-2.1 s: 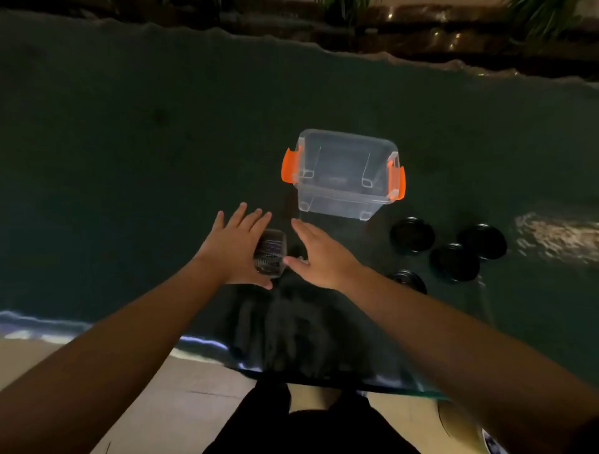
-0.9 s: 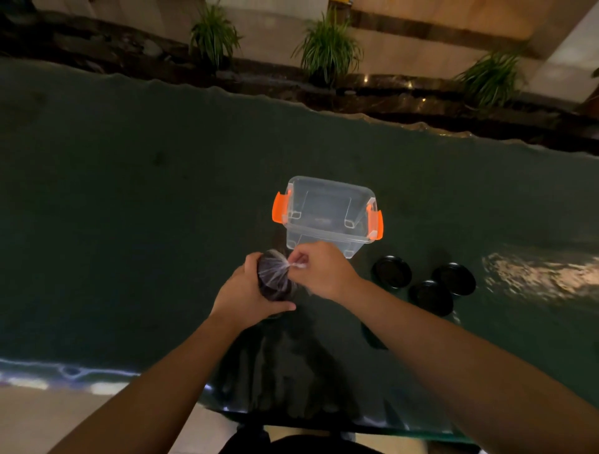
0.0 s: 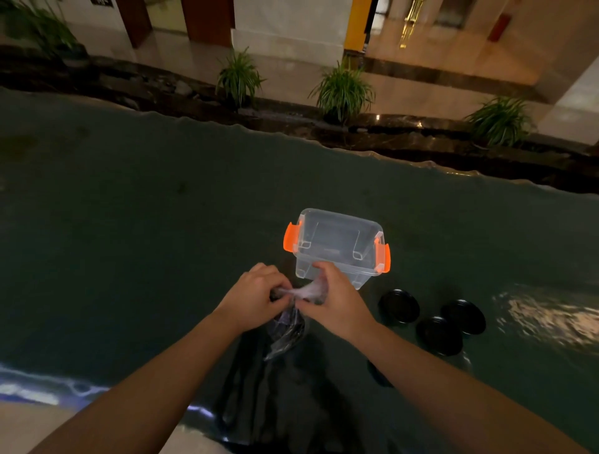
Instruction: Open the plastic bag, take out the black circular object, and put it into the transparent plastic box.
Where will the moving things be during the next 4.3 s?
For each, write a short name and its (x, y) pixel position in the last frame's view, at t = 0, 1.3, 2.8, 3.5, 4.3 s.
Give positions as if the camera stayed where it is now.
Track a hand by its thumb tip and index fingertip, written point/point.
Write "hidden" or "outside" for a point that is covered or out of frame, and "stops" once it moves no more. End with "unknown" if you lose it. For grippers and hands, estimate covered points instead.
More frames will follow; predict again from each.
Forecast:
clear plastic bag: (289, 316) (291, 314) (296, 312) (291, 315) (301, 301)
stack of black lids: (286, 320) (284, 316) (284, 316) (284, 316) (275, 309)
left hand: (290, 298)/(290, 292) (279, 289)/(276, 273) (281, 283)/(259, 269) (266, 297)/(260, 258) (298, 346)/(281, 294)
right hand: (295, 305)/(311, 265) (328, 288)/(323, 281) (321, 353)/(309, 252) (294, 303)/(282, 289) (281, 343)/(272, 274)

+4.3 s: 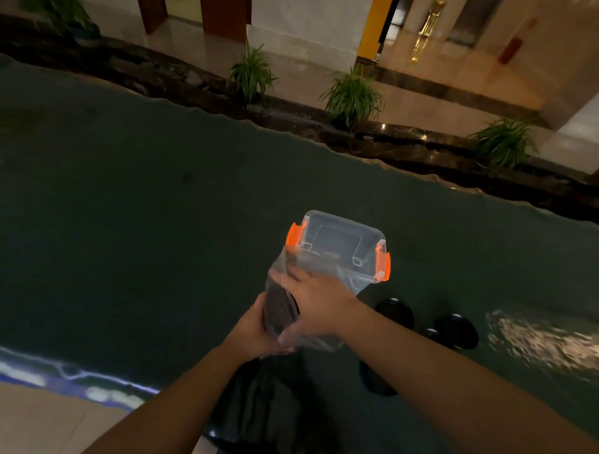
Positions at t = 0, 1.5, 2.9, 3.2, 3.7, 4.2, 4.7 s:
clear plastic bag: (301, 301) (290, 334) (283, 331) (284, 334) (298, 334) (299, 328) (299, 323)
stack of black lids: (282, 307) (281, 332) (281, 332) (320, 356) (377, 287) (336, 245) (316, 251)
stack of black lids: hidden (252, 325) (257, 312) (256, 313) (261, 313) (259, 315) (254, 311)
left hand: (294, 346)/(281, 293) (247, 361)/(260, 286) (264, 333)/(250, 290) (261, 333)/(252, 293) (264, 332)/(254, 297) (268, 328)/(255, 289) (264, 336)/(252, 300)
right hand: (279, 342)/(274, 272) (311, 350)/(298, 312) (292, 354)/(266, 324) (323, 365)/(292, 328) (388, 304)/(362, 258) (356, 251)/(322, 226) (335, 257)/(303, 242)

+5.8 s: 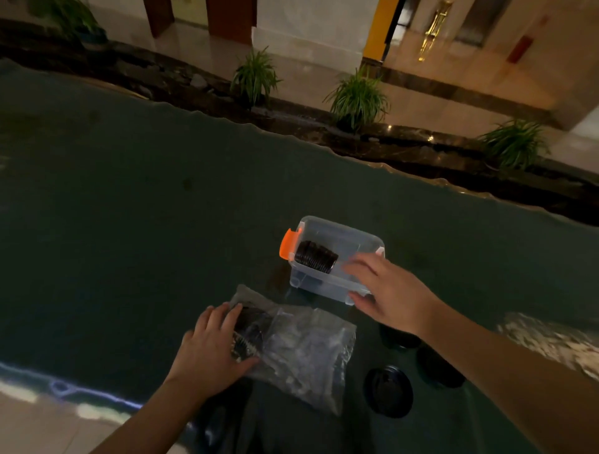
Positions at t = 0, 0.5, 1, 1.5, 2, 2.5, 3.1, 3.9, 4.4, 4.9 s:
clear plastic bag: (293, 347) (290, 345) (286, 348) (280, 336) (281, 337) (285, 340) (281, 340) (254, 325) (269, 321) (260, 317)
stack of black lids: (249, 332) (245, 335) (244, 339) (237, 334) (239, 336) (240, 338) (235, 338) (293, 334) (355, 279) (359, 263)
left hand: (261, 357)/(238, 302) (255, 363)/(228, 306) (248, 365)/(226, 311) (241, 359)/(221, 310) (240, 355)/(224, 312) (243, 341)/(231, 310) (235, 341)/(229, 318) (227, 331)/(196, 291) (228, 320)/(207, 278) (306, 296)/(295, 259)
right hand: (352, 296)/(344, 268) (331, 382)/(312, 345) (271, 346)/(255, 310) (242, 360)/(233, 297) (246, 334)/(232, 312) (260, 337)/(237, 312) (259, 339)/(234, 310) (292, 336)/(262, 314) (373, 293)/(347, 254) (373, 259)/(348, 242)

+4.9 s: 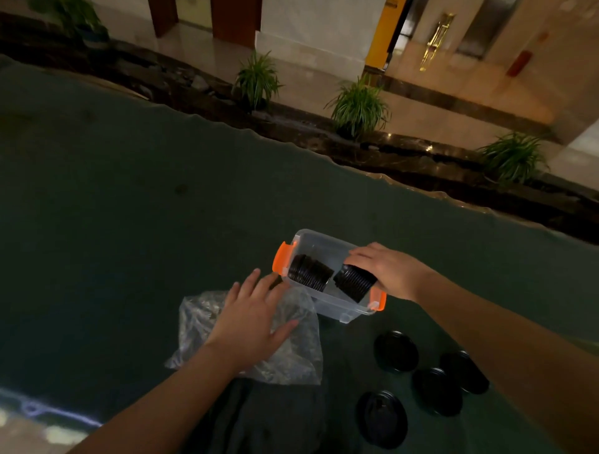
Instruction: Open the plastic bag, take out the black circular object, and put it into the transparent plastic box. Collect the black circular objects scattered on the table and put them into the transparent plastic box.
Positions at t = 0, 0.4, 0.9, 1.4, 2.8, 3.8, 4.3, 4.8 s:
stack of black lids: (355, 282) (345, 289) (331, 283) (334, 285) (340, 282) stops
black round lid: (382, 419) (382, 419) (382, 419) (382, 419) (386, 410) (392, 344) (390, 347) (382, 357)
black round lid: (396, 351) (396, 351) (396, 351) (396, 351) (396, 351) (396, 351) (403, 354) (394, 364)
black round lid: (464, 373) (464, 373) (464, 373) (464, 373) (464, 373) (462, 371) (469, 375) (458, 385)
left hand: (298, 318)/(288, 277) (310, 318)/(304, 277) (308, 323)/(302, 279) (309, 324)/(304, 275) outside/(418, 369) (417, 372)/(414, 323) (420, 380)/(413, 326) (409, 388)/(402, 338)
right hand: (370, 278)/(344, 259) (364, 293)/(338, 274) (345, 281)/(330, 268) (350, 291)/(329, 267) (492, 432)/(508, 371) (480, 399)/(460, 342) (477, 401)/(473, 351) (450, 407)/(460, 357)

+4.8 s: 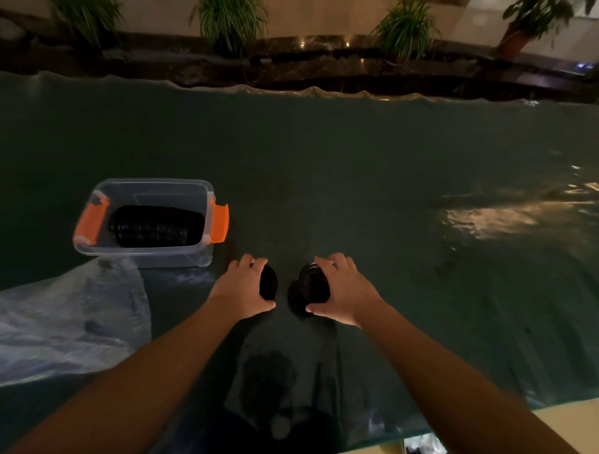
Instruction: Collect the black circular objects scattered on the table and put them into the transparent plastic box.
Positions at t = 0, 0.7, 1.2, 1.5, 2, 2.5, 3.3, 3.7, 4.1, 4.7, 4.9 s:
stack of black lids: (181, 227) (181, 227) (181, 227) (181, 227) (181, 227) (181, 227) (178, 231) (169, 237) (165, 235) (161, 235) (173, 224)
black round lid: (266, 282) (261, 300) (248, 307) (248, 306) (251, 305) (255, 303) (164, 233) (153, 211) (172, 214) (172, 226) hidden
black round lid: (268, 286) (265, 303) (251, 311) (250, 309) (255, 307) (260, 304) (179, 234) (164, 215) (180, 219) (181, 229) hidden
black round lid: (301, 299) (300, 299) (268, 299) (251, 300) (255, 301) (260, 299) (184, 233) (173, 211) (188, 213) (185, 224) hidden
black round lid: (315, 284) (300, 295) (268, 295) (249, 297) (252, 298) (255, 298) (174, 231) (167, 208) (183, 209) (178, 216) hidden
left hand: (274, 305)/(265, 258) (273, 335)/(251, 272) (251, 339)/(231, 279) (232, 343)/(211, 280) (219, 336)/(205, 275) (180, 320)/(172, 267) (178, 245)/(192, 209) (183, 244)/(190, 221) (182, 240)/(185, 211) (175, 249)/(186, 204) (156, 232)/(162, 186)
right hand: (308, 308)/(317, 257) (300, 325)/(304, 271) (264, 324)/(273, 270) (244, 328)/(254, 275) (241, 330)/(251, 294) (251, 326)/(254, 310) (160, 253)/(173, 258) (157, 225)/(161, 234) (173, 218)/(186, 219) (174, 219)/(168, 232) (170, 224)/(179, 222)

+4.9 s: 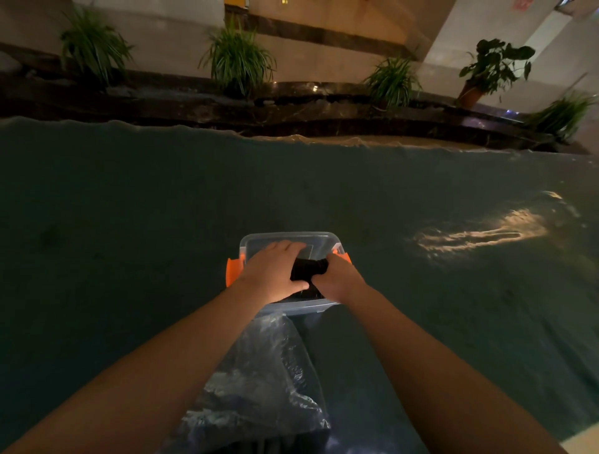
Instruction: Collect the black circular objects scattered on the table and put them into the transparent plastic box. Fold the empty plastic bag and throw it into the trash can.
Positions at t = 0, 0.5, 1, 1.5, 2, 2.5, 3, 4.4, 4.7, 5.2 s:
clear plastic bag: (262, 384) (262, 384) (262, 384) (236, 403) (232, 405) (247, 404) (251, 421) outside outside outside
stack of black lids: (260, 274) (272, 280) (272, 280) (272, 280) (272, 280) (272, 280) (272, 280) (272, 280) (272, 280) hidden
left hand: (307, 285)/(303, 241) (270, 310)/(222, 217) (211, 427)/(167, 358) (227, 415)/(205, 343) (237, 451)/(206, 359) (231, 375)/(212, 335) (237, 384)/(230, 389) outside outside unknown
right hand: (320, 277)/(319, 273) (291, 304)/(320, 224) (212, 437)/(218, 334) (198, 395)/(205, 342) (220, 415)/(237, 354) (294, 380)/(316, 339) (330, 441)/(340, 394) (279, 432)/(255, 383) (287, 391)/(298, 408) unknown

